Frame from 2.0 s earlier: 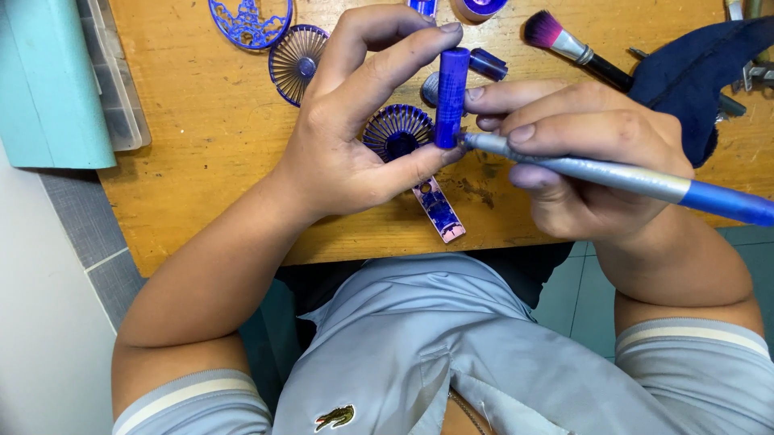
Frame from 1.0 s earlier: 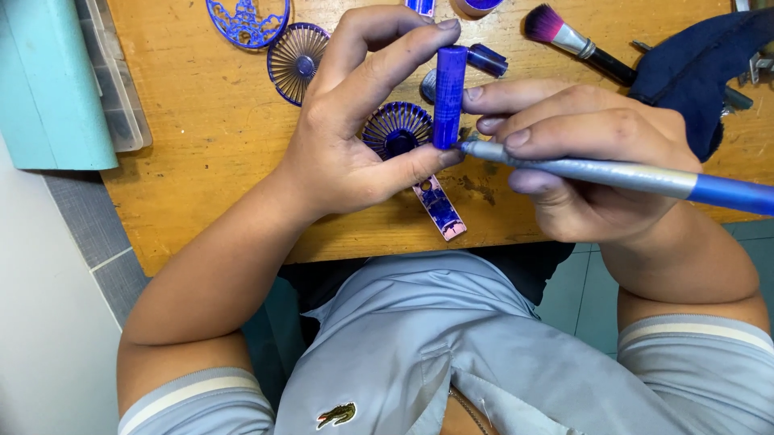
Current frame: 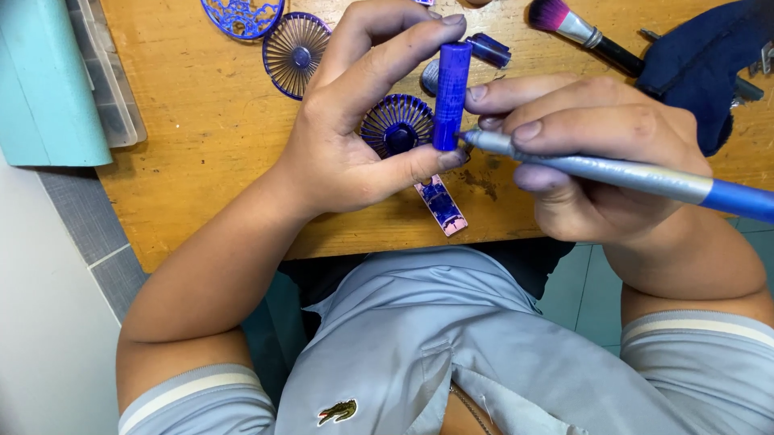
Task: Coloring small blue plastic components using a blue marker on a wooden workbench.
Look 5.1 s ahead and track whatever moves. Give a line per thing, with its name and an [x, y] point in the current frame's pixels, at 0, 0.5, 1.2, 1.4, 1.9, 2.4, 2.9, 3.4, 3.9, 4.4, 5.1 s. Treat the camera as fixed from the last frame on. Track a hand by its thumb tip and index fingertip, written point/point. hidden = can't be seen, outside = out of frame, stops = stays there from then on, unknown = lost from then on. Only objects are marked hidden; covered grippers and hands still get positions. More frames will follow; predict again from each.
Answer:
blue cylindrical battery: [451, 97] [453, 104] [471, 134] [466, 132] [450, 101] [450, 95] stops
silver and blue marker: [629, 176] [636, 160] [580, 101] [569, 99] [625, 165] [617, 179] [616, 162] [620, 155] [621, 161] [619, 167] [636, 152]
left hand: [459, 150]/[447, 27] [458, 157]/[452, 32] [477, 169]/[470, 73] [470, 169]/[467, 75] [463, 148]/[437, 36] [462, 144]/[438, 35] [462, 146]/[440, 36] [462, 148]/[441, 34] [455, 145]/[435, 31] [455, 145]/[438, 30] [457, 141]/[447, 25]
right hand: [529, 167]/[529, 138] [559, 168]/[550, 137] [497, 130]/[553, 79] [492, 127]/[539, 72] [544, 161]/[539, 131] [525, 171]/[532, 138] [531, 156]/[535, 123] [534, 158]/[537, 125] [527, 169]/[526, 138] [523, 166]/[528, 136] [526, 155]/[524, 125]

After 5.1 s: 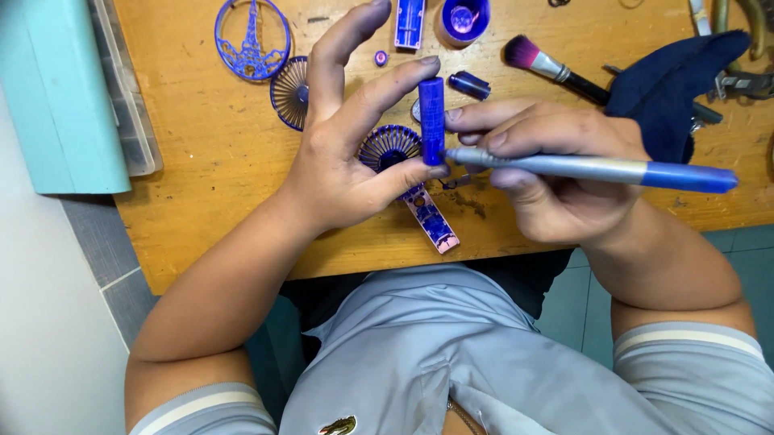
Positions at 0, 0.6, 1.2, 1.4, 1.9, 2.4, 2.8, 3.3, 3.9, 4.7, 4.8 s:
blue cylindrical battery: [432, 121] [432, 113] [435, 119] [434, 117] [435, 119] [436, 123] [436, 128] [458, 147] [449, 135] [439, 124] [439, 124]
silver and blue marker: [590, 168] [585, 153] [595, 163] [595, 165] [598, 169] [600, 181] [624, 161] [554, 107] [576, 102] [591, 185] [594, 182]
left hand: [441, 163]/[427, 67] [439, 154]/[428, 61] [444, 165]/[432, 63] [442, 163]/[430, 61] [442, 168]/[433, 62] [439, 174]/[433, 65] [441, 180]/[434, 70] [466, 188]/[461, 96] [459, 184]/[448, 87] [447, 169]/[432, 69] [443, 171]/[431, 70]
right hand: [499, 173]/[496, 148] [497, 163]/[492, 147] [507, 167]/[507, 142] [509, 173]/[502, 147] [508, 176]/[505, 149] [510, 185]/[505, 157] [540, 163]/[530, 137] [487, 137]/[518, 100] [522, 107]/[541, 42] [499, 176]/[502, 150] [499, 178]/[501, 153]

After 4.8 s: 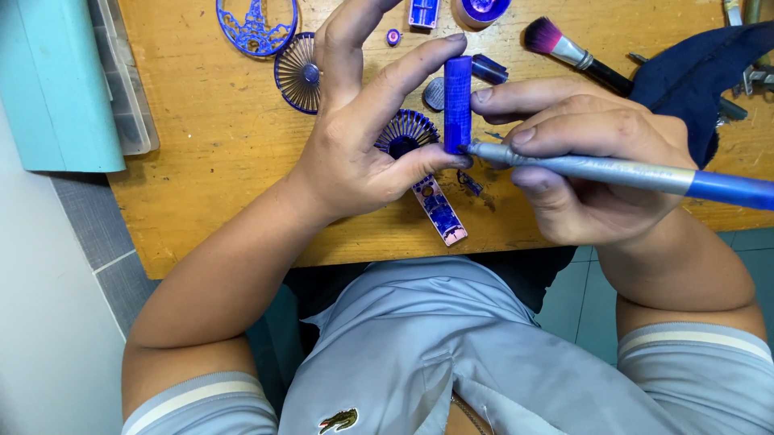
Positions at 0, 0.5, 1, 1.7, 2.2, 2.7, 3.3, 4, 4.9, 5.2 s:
right hand: [522, 165]/[524, 139] [524, 170]/[526, 140] [530, 163]/[532, 132] [524, 174]/[525, 142] [526, 174]/[528, 143] [541, 163]/[541, 133] [532, 173]/[534, 147] [540, 170]/[543, 141] [538, 182]/[534, 155] [541, 182]/[540, 151]

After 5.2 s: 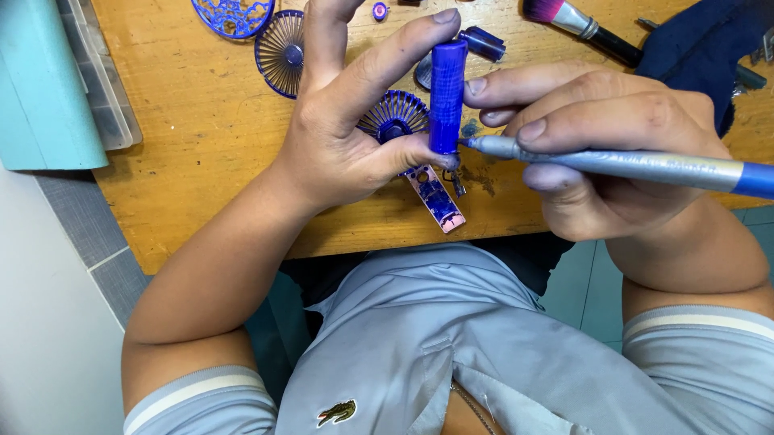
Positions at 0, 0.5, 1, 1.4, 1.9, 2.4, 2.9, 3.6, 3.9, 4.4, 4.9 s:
blue cylindrical battery: [446, 97] [447, 95] [448, 98] [456, 122] [453, 129] [456, 132] [462, 139] stops
silver and blue marker: [634, 166] [632, 171] [634, 164] [660, 144] [650, 149] [646, 152] [647, 144] [646, 150] [640, 152] stops
left hand: [448, 155]/[437, 24] [444, 153]/[437, 22] [450, 156]/[437, 26] [450, 174]/[457, 53] [464, 178]/[450, 67] [457, 180]/[456, 65] [454, 180]/[468, 77] [449, 183]/[469, 76] [448, 180]/[466, 70] [449, 178]/[471, 73] [450, 176]/[474, 75]
right hand: [538, 166]/[537, 132] [537, 171]/[533, 139] [546, 167]/[542, 136] [600, 150]/[597, 104] [597, 160]/[588, 114] [595, 156]/[598, 115] [574, 144]/[580, 108] [568, 143]/[569, 112] [563, 147]/[562, 112] stops

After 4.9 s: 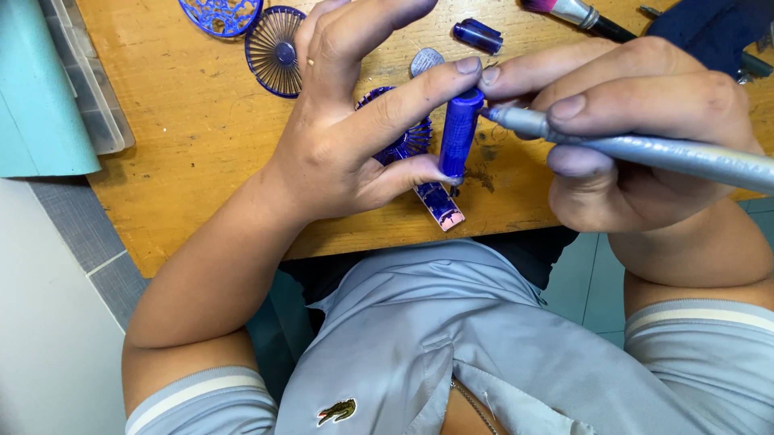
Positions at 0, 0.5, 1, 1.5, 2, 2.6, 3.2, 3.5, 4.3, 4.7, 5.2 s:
blue cylindrical battery: [460, 133] [458, 128] [461, 129] [461, 129] [458, 124] [458, 123] [456, 121] stops
silver and blue marker: [639, 149] [634, 151] [643, 151] [658, 148] [642, 157] [644, 144] [654, 153] [651, 155] [643, 159] [647, 154] [577, 76]
left hand: [445, 176]/[468, 70] [448, 176]/[466, 67] [447, 172]/[466, 67] [455, 167]/[468, 73] [456, 166]/[462, 65] [455, 165]/[464, 64] [458, 152]/[453, 71] [459, 148]/[455, 69] [463, 147]/[453, 73] [461, 149]/[454, 73] [460, 154]/[445, 65]
right hand: [565, 148]/[563, 110] [560, 148]/[562, 113] [559, 152]/[560, 113] [563, 141]/[572, 105] [548, 150]/[548, 114] [549, 137]/[555, 100] [543, 146]/[546, 111] [539, 144]/[540, 107] [528, 147]/[532, 113] [541, 143]/[541, 104] [478, 135]/[556, 48]

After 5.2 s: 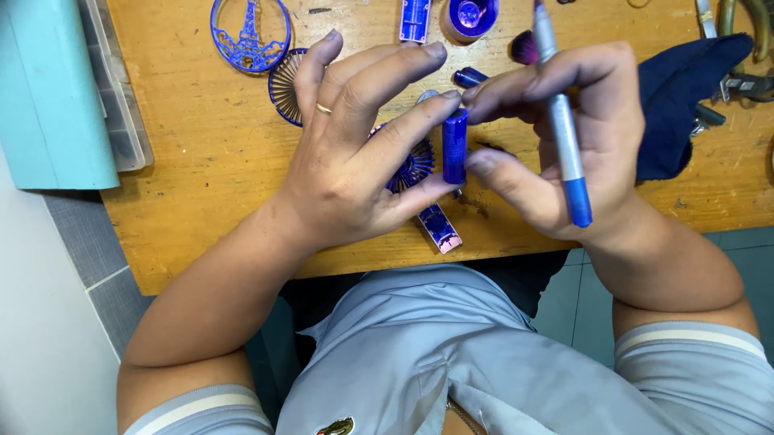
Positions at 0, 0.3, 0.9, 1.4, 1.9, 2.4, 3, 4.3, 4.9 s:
blue cylindrical battery: [455, 146] [460, 152] [461, 160] [461, 156] [459, 154] [459, 156] [460, 154] [466, 168] [466, 169]
silver and blue marker: [561, 115] [551, 124] [663, 108] [643, 155] [635, 167] [637, 171] [634, 167] hidden hidden
left hand: [462, 178]/[450, 101] [467, 180]/[455, 113] [465, 186]/[458, 115] [463, 193]/[459, 115] [459, 189]/[458, 108] [459, 191]/[458, 110] [456, 189]/[456, 107] [457, 202]/[459, 123] [458, 203]/[461, 124]
right hand: [478, 161]/[543, 92] [478, 160]/[533, 108] [639, 119]/[621, 67] [565, 152]/[567, 123] [548, 160]/[546, 136] stops

